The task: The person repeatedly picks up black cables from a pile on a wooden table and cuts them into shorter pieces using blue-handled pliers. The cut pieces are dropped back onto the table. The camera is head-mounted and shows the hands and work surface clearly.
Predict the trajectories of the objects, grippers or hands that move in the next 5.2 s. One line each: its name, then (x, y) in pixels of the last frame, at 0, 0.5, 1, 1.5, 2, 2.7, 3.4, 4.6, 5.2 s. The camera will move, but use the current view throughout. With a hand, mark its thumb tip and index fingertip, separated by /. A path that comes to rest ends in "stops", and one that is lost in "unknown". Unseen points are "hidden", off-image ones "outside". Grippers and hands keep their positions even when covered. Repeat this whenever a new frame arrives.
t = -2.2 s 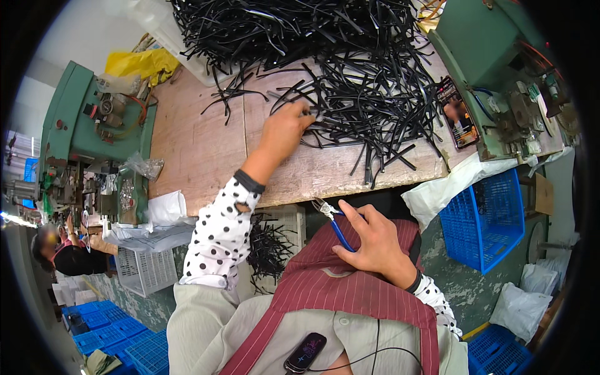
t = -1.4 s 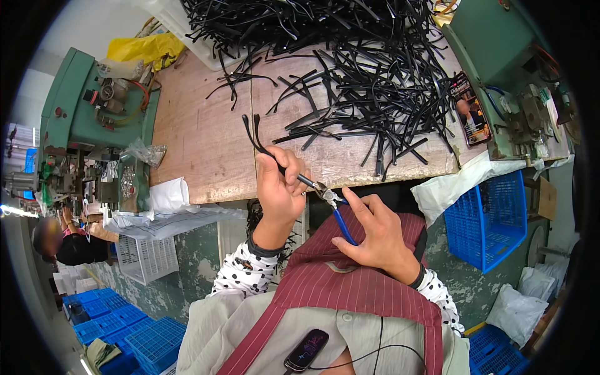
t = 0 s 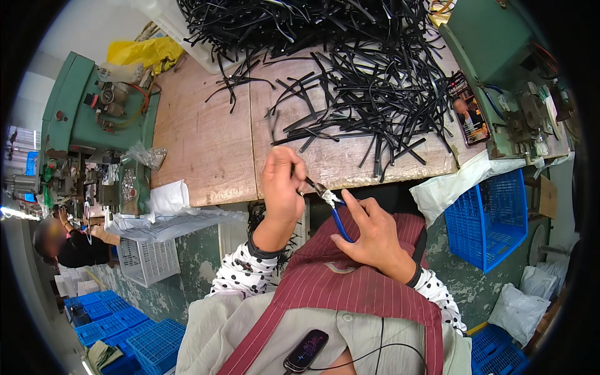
blue-handled pliers: (333, 202) (342, 200) (341, 197) (335, 202) (333, 203) (335, 201) (343, 196) (336, 207) (353, 232)
bunch of black cables: (286, 157) (297, 97) (280, 148) (271, 162) (273, 167) (278, 156) (277, 139) (288, 152) (402, 141)
left hand: (277, 145)/(292, 159) (308, 107)/(305, 106) (292, 147)/(297, 148) (275, 155)/(295, 163) (279, 154)/(298, 165) (285, 145)/(299, 156) (282, 122)/(298, 137) (292, 137)/(301, 161) (403, 148)/(401, 132)
right hand: (336, 238)/(343, 191) (343, 236)/(354, 188) (342, 233)/(352, 185) (337, 241)/(348, 188) (334, 243)/(345, 190) (340, 232)/(347, 188) (341, 233)/(354, 183) (344, 238)/(346, 194) (356, 258)/(364, 213)

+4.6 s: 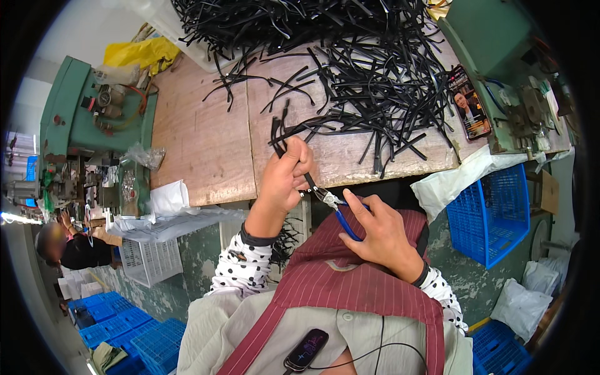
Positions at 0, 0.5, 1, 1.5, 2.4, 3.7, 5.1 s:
blue-handled pliers: (335, 204) (353, 230) (347, 223) (346, 198) (337, 209) (345, 201) (343, 203)
bunch of black cables: (285, 150) (400, 136) (293, 108) (275, 157) (288, 155) (270, 160) (282, 156)
left hand: (288, 134)/(298, 159) (402, 143)/(400, 127) (310, 114)/(306, 107) (279, 143)/(301, 150) (303, 143)/(303, 170) (278, 142)/(296, 148) (294, 139)/(306, 157)
right hand: (344, 235)/(345, 191) (356, 255)/(364, 210) (353, 249)/(359, 205) (346, 237)/(357, 186) (347, 239)/(349, 194) (348, 238)/(357, 187) (349, 236)/(355, 191)

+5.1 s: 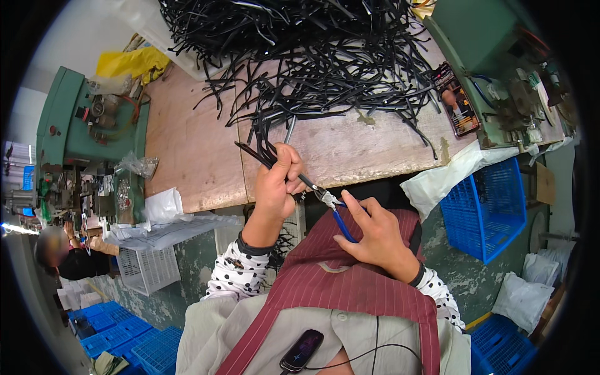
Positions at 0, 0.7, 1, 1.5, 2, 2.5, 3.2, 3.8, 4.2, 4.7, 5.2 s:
blue-handled pliers: (333, 204) (349, 198) (339, 195) (323, 201) (324, 207) (328, 206) (350, 197) (325, 205) (323, 204) (323, 213) (335, 202)
bunch of black cables: (270, 160) (310, 123) (256, 141) (253, 166) (268, 161) (266, 165) (317, 110) (260, 166) (257, 181) (283, 165) (277, 153)
left hand: (282, 143)/(294, 160) (304, 124)/(312, 116) (264, 129)/(277, 131) (249, 159)/(275, 165) (267, 143)/(285, 163) (270, 150)/(288, 166) (320, 119)/(323, 106) (245, 163)/(277, 176) (254, 181)/(282, 180) (273, 146)/(290, 176) (288, 154)/(287, 152)
right hand: (340, 237)/(344, 192) (350, 233)/(361, 187) (341, 232)/(350, 184) (327, 242)/(334, 187) (335, 240)/(335, 192) (337, 239)/(338, 194) (350, 233)/(363, 186) (331, 244)/(335, 192) (327, 247)/(333, 192) (341, 238)/(335, 195) (338, 238)/(345, 190)

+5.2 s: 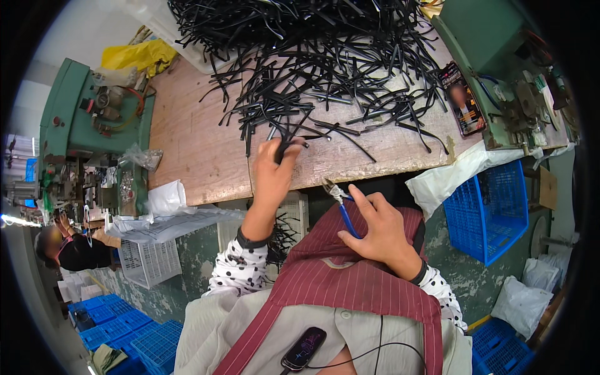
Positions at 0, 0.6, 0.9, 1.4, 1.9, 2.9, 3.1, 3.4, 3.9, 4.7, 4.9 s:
blue-handled pliers: (339, 198) (345, 191) (329, 195) (326, 197) (329, 204) (335, 193) (333, 196) (327, 199) (329, 201) (343, 195) (345, 206)
bunch of black cables: (282, 148) (264, 129) (258, 153) (259, 154) (280, 146) (256, 154) (261, 163) (257, 171) (265, 157) (306, 137) (358, 148)
left hand: (293, 149)/(292, 147) (273, 114)/(285, 118) (262, 141)/(280, 144) (269, 143)/(283, 148) (286, 139)/(299, 147) (270, 143)/(268, 140) (275, 152)/(284, 156) (272, 163)/(287, 164) (280, 147)/(291, 154) (319, 140)/(320, 130) (357, 154)/(353, 139)
right hand: (342, 234)/(350, 186) (344, 230)/(356, 179) (333, 236)/(341, 181) (330, 238)/(337, 183) (342, 235)/(339, 188) (339, 229)/(348, 181) (338, 234)/(345, 183) (333, 239)/(339, 186) (337, 239)/(339, 189) (345, 233)/(352, 183) (348, 240)/(354, 191)

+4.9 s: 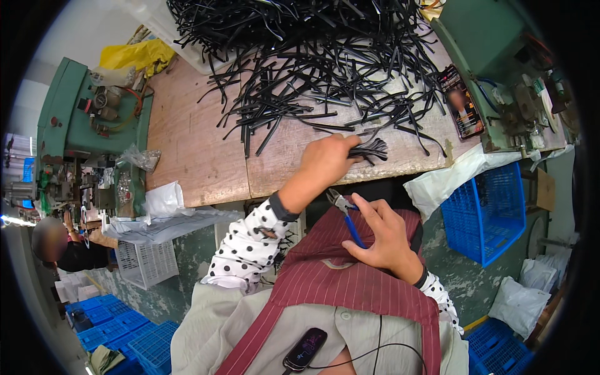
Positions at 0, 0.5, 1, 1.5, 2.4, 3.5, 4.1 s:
blue-handled pliers: (344, 208) (339, 206) (327, 200) (327, 205) (341, 200) (343, 198) (327, 202)
bunch of black cables: (358, 150) (268, 150) (258, 168) (268, 155) (319, 111) (284, 150) (261, 172)
left hand: (357, 156)/(353, 142) (285, 148)/(282, 137) (268, 162)/(286, 168) (280, 148)/(292, 167) (317, 126)/(318, 108) (303, 149)/(300, 144) (275, 171)/(286, 170)
right hand: (347, 243)/(354, 194) (344, 241)/(351, 192) (332, 240)/(339, 187) (338, 237)/(340, 191) (344, 235)/(353, 188) (345, 234)/(353, 186) (330, 244)/(338, 188)

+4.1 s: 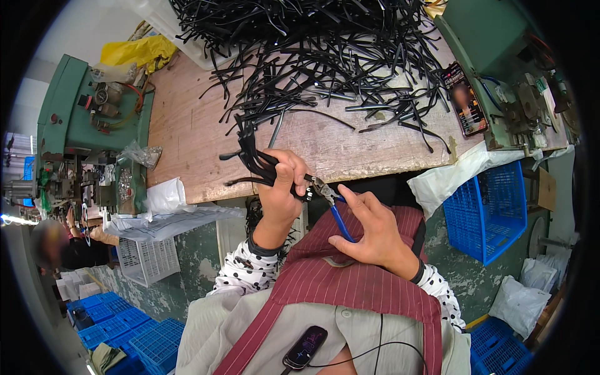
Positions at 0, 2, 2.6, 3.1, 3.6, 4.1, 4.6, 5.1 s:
blue-handled pliers: (331, 198) (351, 204) (356, 198) (342, 198) (336, 199) (338, 204) (335, 214) (338, 211)
bunch of black cables: (264, 167) (291, 134) (294, 133) (265, 156) (264, 183) (278, 147) (280, 149) (259, 170)
left hand: (279, 166)/(290, 166) (310, 126)/(313, 126) (300, 145)/(293, 133) (278, 147)/(292, 160) (286, 178)/(297, 177) (283, 136)/(295, 162) (287, 143)/(295, 172) (270, 168)/(287, 184)
right hand: (334, 240)/(342, 184) (348, 244)/(353, 196) (350, 240)/(358, 188) (344, 237)/(352, 185) (337, 243)/(345, 187) (350, 235)/(352, 188) (353, 242)/(345, 194) (349, 241)/(346, 196)

